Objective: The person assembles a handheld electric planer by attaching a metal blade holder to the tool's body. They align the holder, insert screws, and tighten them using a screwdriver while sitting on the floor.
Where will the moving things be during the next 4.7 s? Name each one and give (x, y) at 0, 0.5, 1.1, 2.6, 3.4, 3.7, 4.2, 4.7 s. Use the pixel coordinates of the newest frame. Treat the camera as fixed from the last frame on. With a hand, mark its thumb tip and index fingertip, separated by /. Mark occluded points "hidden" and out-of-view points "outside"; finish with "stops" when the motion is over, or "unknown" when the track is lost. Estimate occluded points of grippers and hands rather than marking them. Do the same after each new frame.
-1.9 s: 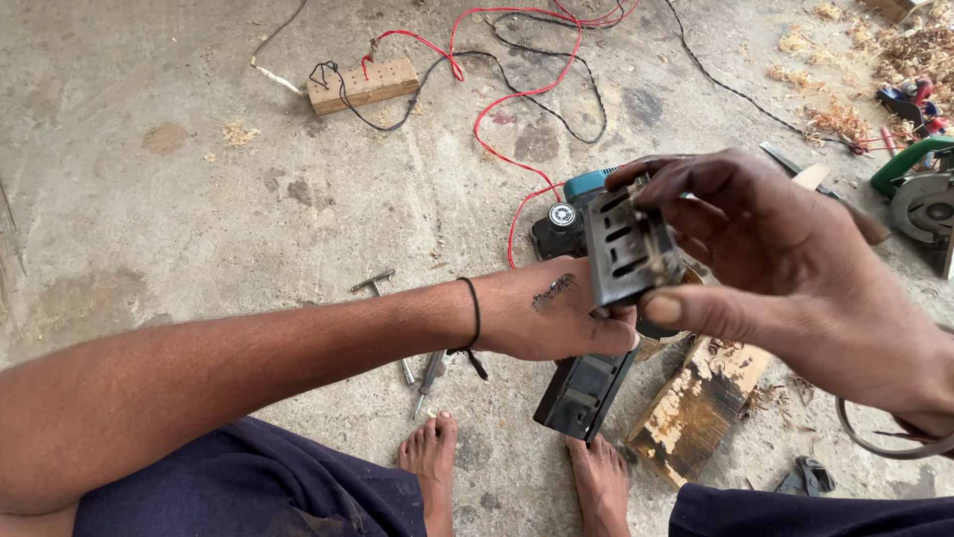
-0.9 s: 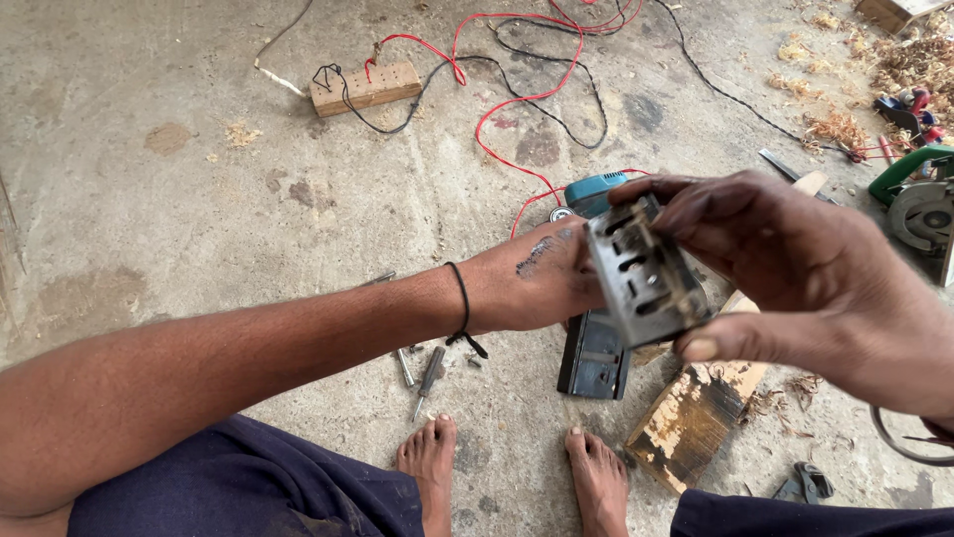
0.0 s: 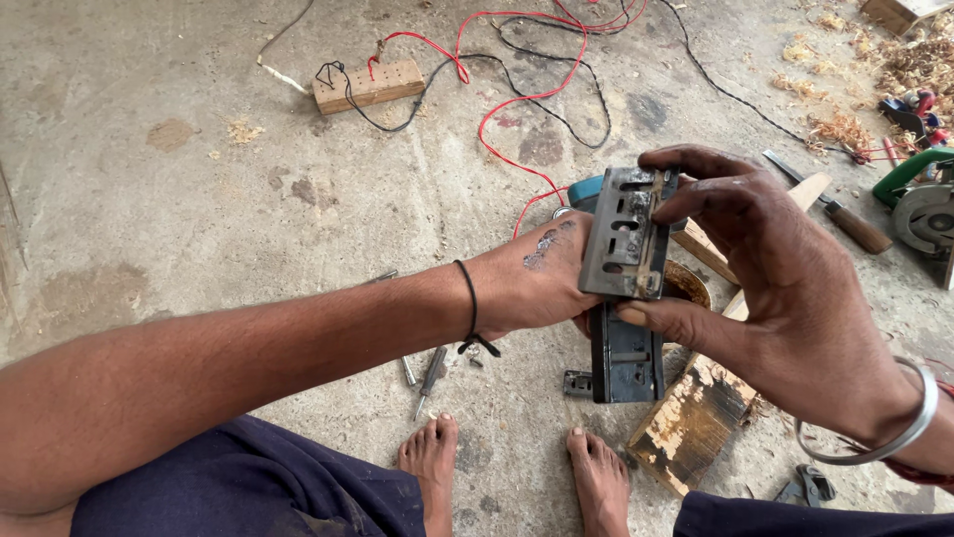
metal planer blade holder with blade: (629, 233) (939, 212) (914, 240) (938, 204) (940, 208) (948, 210) outside (942, 223)
black plastic blade setting gauge: (626, 354) (742, 258) (878, 240) (910, 209) (916, 210) (925, 213) (939, 223) (921, 232)
left hand: (643, 289)/(638, 298) (708, 226)/(690, 223) (831, 272)/(812, 256) (918, 250)/(883, 233) (935, 261)/(904, 228) outside/(929, 193) outside/(938, 200) (947, 281)/(918, 213)
right hand: (638, 331)/(656, 217) (943, 285)/outside (919, 287)/outside (944, 250)/outside outside/(946, 159) outside/(953, 156) outside outside/(953, 163)

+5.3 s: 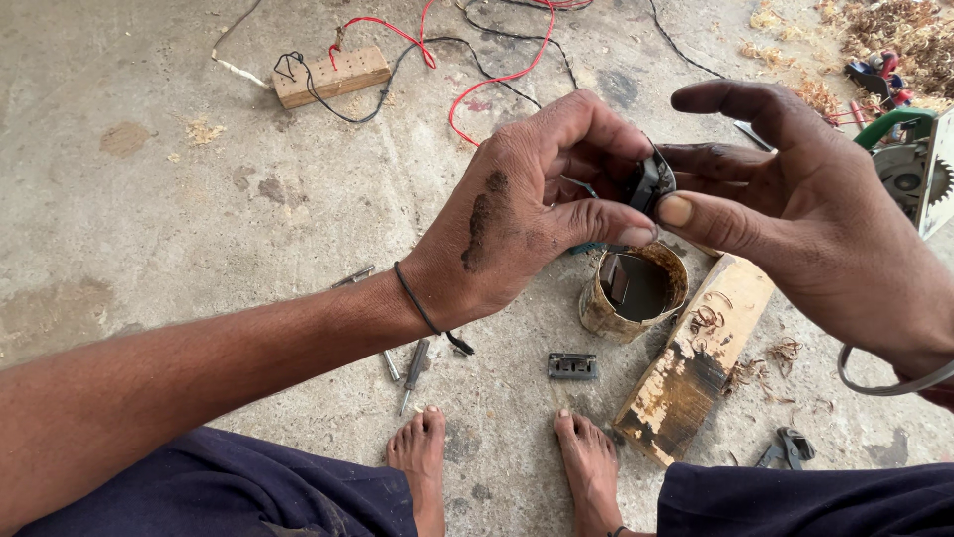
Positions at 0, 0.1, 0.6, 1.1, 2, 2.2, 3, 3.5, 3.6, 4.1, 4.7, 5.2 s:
metal planer blade holder with blade: (662, 176) (659, 165) (666, 181) (647, 183) (646, 179) (642, 175) (644, 174) (629, 194) (624, 197) (627, 211) (621, 218) (664, 180)
black plastic blade setting gauge: (644, 186) (644, 182) (650, 183) (630, 195) (643, 214) (637, 215) (640, 214) (624, 231) (619, 234) (623, 251) (616, 256) (661, 221)
left hand: (649, 234)/(638, 165) (651, 234)/(640, 159) (663, 236)/(648, 159) (642, 252)/(635, 180) (625, 213)/(636, 139) (597, 204)/(612, 137) (575, 200)/(614, 134) (558, 206)/(601, 146) (556, 207)/(598, 149) (559, 213)/(612, 145) (564, 214)/(623, 149) (600, 209)/(632, 143)
right hand: (679, 223)/(691, 106) (683, 225)/(697, 100) (689, 236)/(692, 99) (671, 241)/(658, 157) (688, 214)/(666, 167) (708, 203)/(693, 160) (723, 195)/(698, 179) (703, 220)/(688, 206) (701, 226)/(684, 213) (688, 253)/(697, 253) (664, 272)/(689, 260) (752, 193)/(727, 196)

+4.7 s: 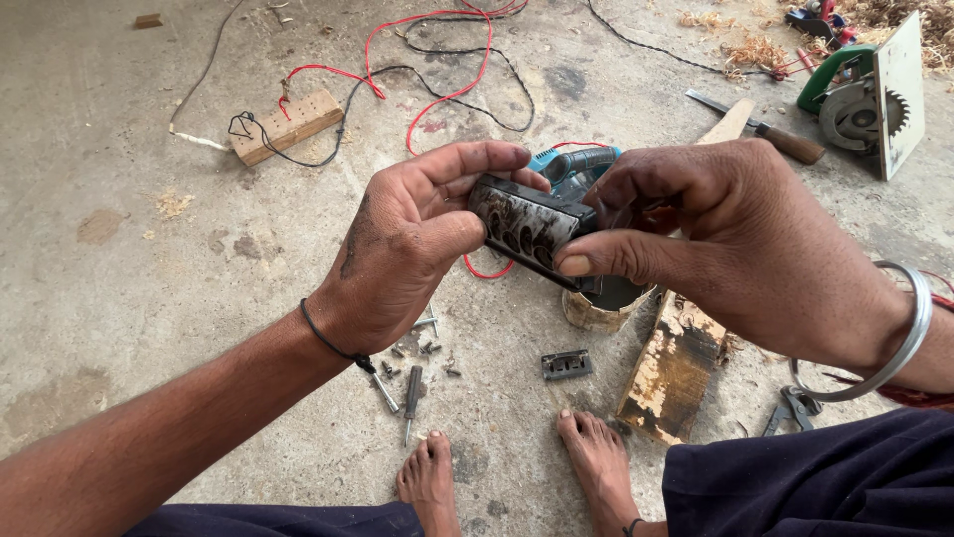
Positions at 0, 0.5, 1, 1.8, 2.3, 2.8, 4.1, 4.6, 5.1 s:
metal planer blade holder with blade: (526, 227) (563, 183) (589, 179) (588, 194) (579, 194) (580, 196) (542, 203) (559, 205) (676, 158)
black plastic blade setting gauge: (529, 263) (570, 220) (604, 216) (590, 238) (566, 223) (568, 230) (541, 251) (537, 233) (465, 308)
left hand: (472, 233)/(520, 161) (497, 225)/(521, 156) (523, 222)/(543, 148) (535, 235)/(545, 159) (540, 253)/(548, 174) (540, 257)/(548, 175) (535, 228)/(533, 187) (528, 203)/(536, 183) (471, 275)/(474, 266)
right hand: (569, 271)/(598, 253) (648, 178)/(634, 183) (671, 148)/(645, 145) (656, 155)/(623, 166) (642, 173)/(608, 183) (639, 173)/(607, 183) (571, 237)/(555, 219) (580, 244)/(559, 198) (696, 158)/(653, 134)

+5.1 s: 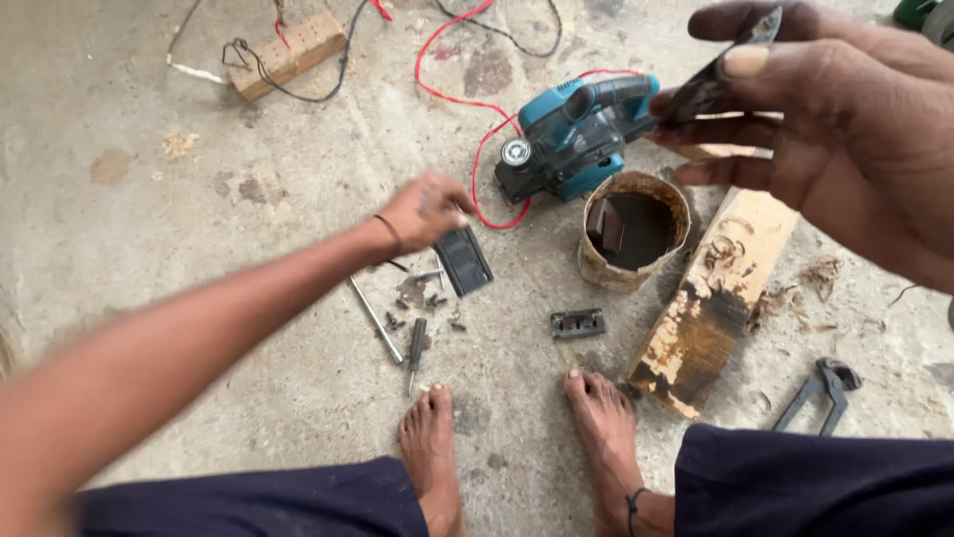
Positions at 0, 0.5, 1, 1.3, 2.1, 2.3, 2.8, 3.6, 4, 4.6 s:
metal planer blade holder with blade: (723, 67) outside outside outside hidden hidden hidden (238, 426) (423, 334) (428, 219)
black plastic blade setting gauge: (464, 258) (509, 247) stops
teal electric planer with red cord: (578, 139) (586, 120) (563, 124) (550, 114) (322, 269) (173, 502) hidden hidden outside (361, 376)
left hand: (467, 222)/(472, 211) (590, 116)/(576, 66) (632, 79)/(636, 81) (594, 87)/(598, 73) (342, 230)/(324, 213) (204, 352)/(188, 343) outside outside outside (386, 406)/(365, 391)
right hand: (753, 67)/(692, 30) outside outside outside unknown

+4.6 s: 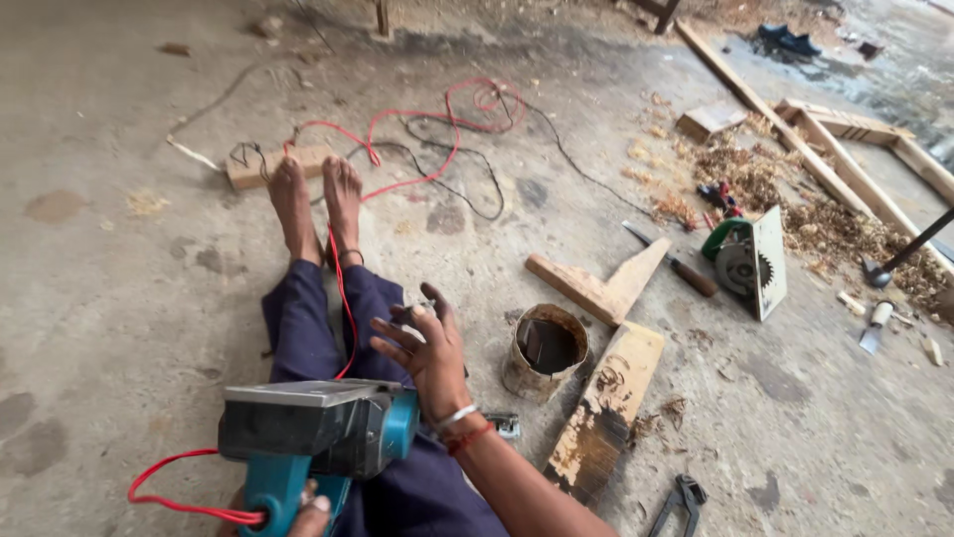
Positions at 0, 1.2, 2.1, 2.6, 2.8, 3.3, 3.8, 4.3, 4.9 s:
metal planer blade holder with blade: (413, 310) (414, 345) (432, 357) (445, 347) (440, 351) (446, 376) (392, 400) (380, 405) (371, 430)
teal electric planer with red cord: (316, 440) (379, 487) (397, 501) (388, 488) (386, 487) (378, 485) (361, 493) stops
left hand: (316, 488)/(297, 470) outside (358, 387)/(329, 377) (349, 368)/(343, 353) (347, 365)/(344, 352) (323, 377)/(312, 359) (402, 412)/(388, 406) (367, 426)/(369, 412) (341, 442)/(334, 432)
right hand: (420, 314)/(426, 288) (420, 344)/(411, 321) (425, 373)/(434, 324) (460, 351)/(452, 329) (453, 350)/(445, 326) (439, 394)/(441, 338) (404, 457)/(364, 372) (397, 417)/(389, 396) (386, 432)/(392, 406)

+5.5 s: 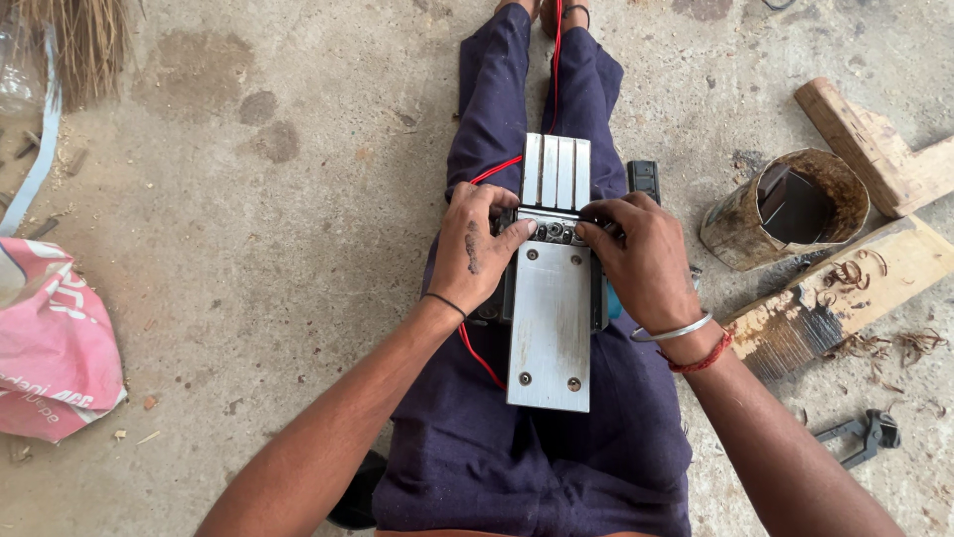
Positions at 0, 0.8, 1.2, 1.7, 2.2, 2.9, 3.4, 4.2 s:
metal planer blade holder with blade: (553, 228) (555, 231) (556, 231) (559, 233) (570, 240) (515, 219) (515, 219) (531, 219)
teal electric planer with red cord: (553, 274) (553, 274) (553, 274) (553, 274) (553, 274) (553, 274) (553, 274) (501, 265)
left hand: (532, 226)/(514, 208) (522, 239)/(516, 217) (521, 247)/(516, 221) (515, 252)/(508, 227) (504, 245)/(496, 218) (387, 238)/(385, 226) (446, 173)/(443, 160) (441, 200)/(419, 167)
right hand: (582, 226)/(589, 211) (607, 253)/(599, 233) (603, 266)/(593, 245) (600, 273)/(592, 245) (600, 286)/(599, 256) (705, 223)/(692, 217) (653, 192)/(646, 182) (674, 320)/(668, 307)

